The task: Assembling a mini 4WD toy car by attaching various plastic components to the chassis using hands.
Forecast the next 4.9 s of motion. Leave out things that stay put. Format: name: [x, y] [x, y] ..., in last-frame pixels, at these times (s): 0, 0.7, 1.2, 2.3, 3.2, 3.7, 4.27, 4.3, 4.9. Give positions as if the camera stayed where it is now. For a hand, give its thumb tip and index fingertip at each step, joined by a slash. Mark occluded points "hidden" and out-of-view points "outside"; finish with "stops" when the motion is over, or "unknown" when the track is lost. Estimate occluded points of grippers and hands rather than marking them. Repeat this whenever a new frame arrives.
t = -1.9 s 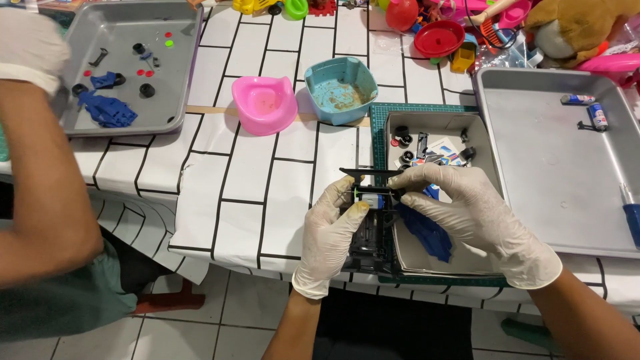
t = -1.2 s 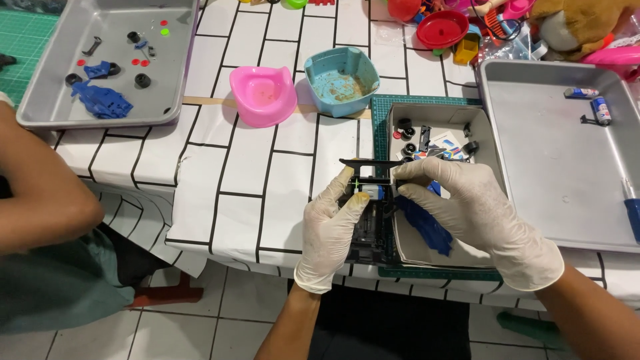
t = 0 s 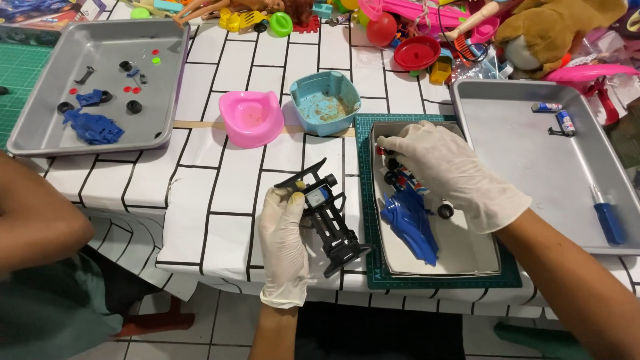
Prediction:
black toy car chassis: [325, 215] [304, 211] [323, 193] [341, 183] [359, 174] stops
small black wheel hub: [330, 180] [290, 173] [294, 156] [306, 202] [336, 218] [338, 219] stops
small black wheel hub: hidden hidden hidden [432, 154] [396, 210] stops
left hand: [306, 188]/[297, 184] [281, 195]/[250, 165] [272, 191]/[265, 168] [328, 227]/[309, 182] [366, 225]/[359, 185] [367, 225]/[358, 185] [364, 224]/[357, 187] [364, 224]/[358, 188] [375, 222]/[363, 189]
right hand: [402, 156]/[385, 149] [408, 148]/[402, 133] [394, 230]/[378, 210] [440, 156]/[436, 146] [402, 221]/[400, 203] [405, 219]/[403, 204] [401, 220]/[399, 203] [401, 219]/[399, 203] [407, 216]/[411, 197]

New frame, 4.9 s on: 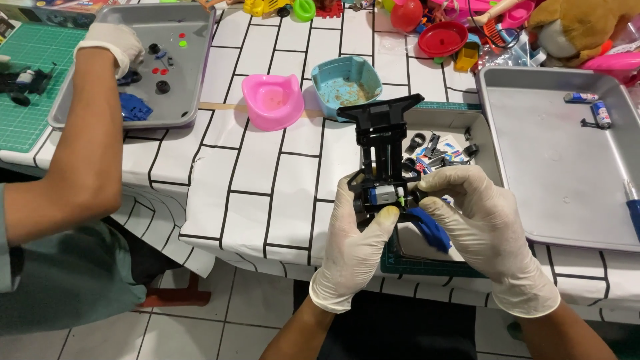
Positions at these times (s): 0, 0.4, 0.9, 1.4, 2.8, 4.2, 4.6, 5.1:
black toy car chassis: [383, 160] [384, 164] [382, 160] [380, 153] [378, 187] [395, 185] [376, 176] [357, 173]
small black wheel hub: [358, 202] [360, 207] [360, 203] [362, 198] [397, 220] hidden hidden hidden
small black wheel hub: [416, 196] [416, 199] [417, 195] [416, 191] [418, 178] [437, 165] [416, 156] [389, 148]
black rubber tire: hidden hidden hidden hidden [464, 166] [437, 163] [417, 155] [389, 146]
black rubber tire: [484, 187] [484, 187] [484, 187] [484, 187] [484, 187] [484, 187] [484, 187] [468, 189]
left hand: [393, 205]/[382, 172] [395, 210]/[382, 174] [395, 207]/[383, 172] [395, 203]/[383, 169] [359, 185]/[351, 168] [374, 183]/[368, 167] [351, 178]/[342, 160] [323, 176]/[324, 160]
right hand: [425, 201]/[431, 183] [422, 207]/[426, 192] [423, 206]/[424, 188] [412, 218]/[423, 162] [467, 177]/[455, 157] [411, 210]/[440, 149] [456, 190]/[475, 117] [472, 190]/[464, 173]

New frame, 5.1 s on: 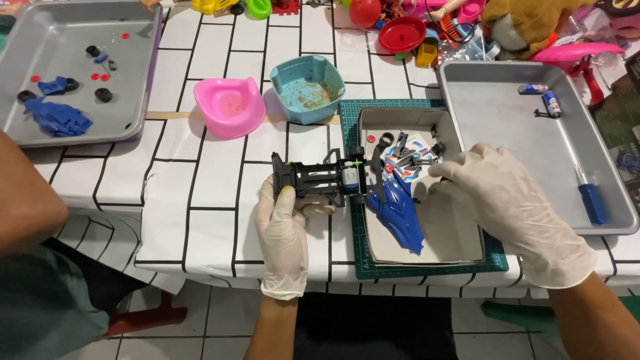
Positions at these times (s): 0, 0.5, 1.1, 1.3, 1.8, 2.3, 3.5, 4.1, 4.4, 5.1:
black toy car chassis: [326, 180] [327, 178] [359, 179] [348, 181] [337, 172] [338, 176] [363, 191] [367, 165] [368, 161] [355, 95]
small black wheel hub: [357, 152] [352, 149] [401, 157] [393, 162] [366, 139] [370, 145] [398, 162] [404, 142] [403, 179] [370, 128]
black rubber tire: [357, 151] [352, 148] [401, 156] [393, 161] [366, 138] [369, 144] [397, 161] [403, 141] [403, 179] [370, 128]
black rubber tire: [438, 187] [425, 190] [425, 181] [414, 188] [381, 192] [383, 196] [400, 218] [399, 197] hidden hidden
left hand: [290, 186]/[291, 168] [313, 184]/[288, 155] [355, 194]/[343, 222] [380, 187]/[377, 180] [368, 176]/[359, 209] [373, 181]/[358, 220] [387, 196]/[365, 157] [381, 174]/[379, 147] [368, 160]/[375, 150] [354, 82]/[356, 66]
right hand: [442, 188]/[433, 171] [429, 192]/[411, 181] [430, 176]/[417, 173] [418, 188]/[407, 181] [391, 200]/[394, 184] [388, 194]/[396, 186] [399, 222]/[402, 153] [390, 201]/[413, 129] [411, 215]/[416, 136] [430, 160]/[429, 152]

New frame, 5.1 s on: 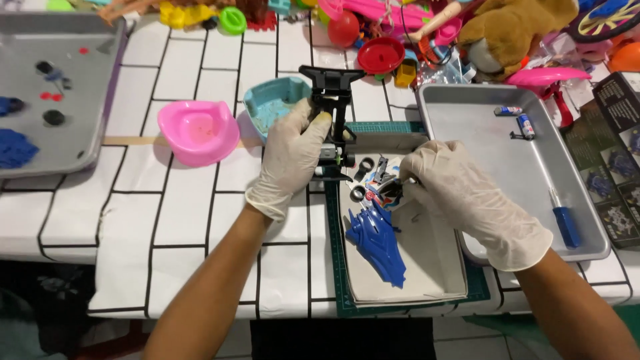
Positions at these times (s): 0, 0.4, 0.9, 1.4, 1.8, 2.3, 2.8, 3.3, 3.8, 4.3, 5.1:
black toy car chassis: [332, 125] [336, 134] [350, 146] [368, 167] [368, 168] [367, 169] [367, 168] [363, 172] [362, 174] [344, 162] [337, 158]
small black wheel hub: [349, 160] [354, 166] [372, 173] [386, 195] [385, 196] [385, 197] [384, 195] [381, 205] [379, 206] [363, 193] [357, 189]
black rubber tire: [349, 160] [354, 166] [372, 173] [386, 195] [385, 196] [385, 197] [384, 195] [381, 205] [379, 206] [363, 193] [357, 189]
small metal clip: [417, 216] [408, 186] [394, 138] [362, 130] [357, 135] [358, 136] [360, 134] hidden hidden hidden hidden
left hand: [331, 113]/[333, 95] [332, 120]/[340, 108] [349, 133]/[358, 120] [366, 151]/[370, 131] [366, 153]/[367, 136] [365, 152]/[365, 133] [362, 149]/[363, 131] [356, 143]/[346, 157] [356, 145]/[351, 155] [337, 137]/[337, 132] [332, 123]/[330, 115]
right hand: [411, 186]/[409, 178] [413, 217]/[412, 222] [409, 149]/[399, 138] [369, 133]/[367, 118] [366, 135]/[361, 125] [365, 134]/[361, 126] [372, 135]/[363, 123] [385, 129]/[391, 121] [381, 154]/[377, 130] [403, 198]/[401, 185] [404, 185]/[402, 179]

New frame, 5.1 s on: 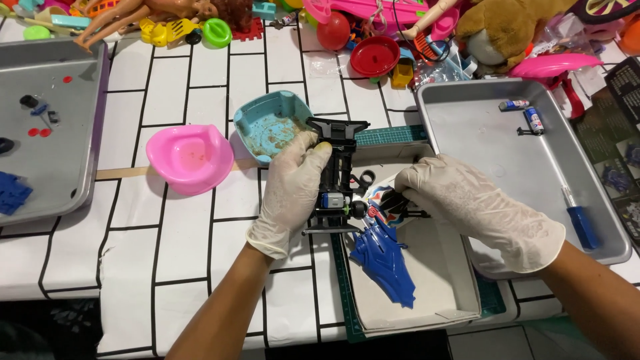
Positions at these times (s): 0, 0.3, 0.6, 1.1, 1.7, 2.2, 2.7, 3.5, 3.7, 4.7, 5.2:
black toy car chassis: [335, 177] [336, 176] [334, 177] [335, 177] [332, 173] [333, 174] [340, 178] [414, 164] [455, 143] [472, 147] [461, 143]
small black wheel hub: [358, 209] [359, 208] [359, 208] [359, 208] [357, 205] [356, 207] [359, 211] [439, 202] [482, 189] [493, 189] [485, 189]
black rubber tire: [358, 209] [359, 208] [359, 208] [359, 208] [357, 205] [356, 207] [359, 211] [439, 202] [482, 189] [493, 189] [485, 189]
left hand: [327, 143]/[325, 132] [327, 146]/[323, 135] [325, 144]/[322, 133] [328, 147]/[324, 134] [322, 144]/[319, 152] [324, 145]/[322, 151] [334, 147]/[340, 148] [409, 126]/[403, 139] [454, 96]/[463, 95] [467, 107]/[463, 109] [459, 101]/[463, 106]
right hand: [408, 195]/[406, 188] [404, 201]/[407, 191] [409, 197]/[410, 188] [412, 189]/[413, 182] [452, 184]/[425, 170] [435, 180]/[443, 180] [429, 175]/[424, 180] [467, 131]/[464, 109] [516, 96]/[525, 72] [505, 101]/[487, 90] [522, 85]/[543, 59]

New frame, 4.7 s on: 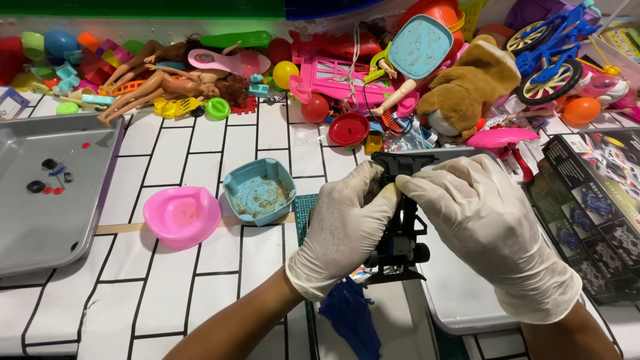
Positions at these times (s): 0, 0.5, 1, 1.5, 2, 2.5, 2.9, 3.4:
black toy car chassis: [401, 218] [396, 213] [402, 215] [401, 213] [369, 209] [298, 222] [301, 224] [306, 229]
small black wheel hub: [421, 253] [417, 252] [423, 256] [422, 251] [392, 245] [325, 245] [323, 251] [328, 256]
black rubber tire: [421, 253] [417, 252] [423, 256] [422, 251] [392, 245] [325, 245] [323, 251] [328, 256]
left hand: [395, 186]/[396, 186] [391, 180]/[397, 183] [398, 181]/[402, 172] [396, 180]/[396, 174] [362, 173]/[361, 177] [286, 198]/[276, 180] [291, 205]/[283, 182] [298, 210]/[293, 187]
right hand: [421, 183]/[403, 176] [431, 172]/[438, 156] [414, 185]/[409, 133] [405, 187]/[398, 137] [409, 181]/[410, 113] [370, 263]/[368, 265] [390, 249]/[365, 248] [372, 229]/[349, 209]

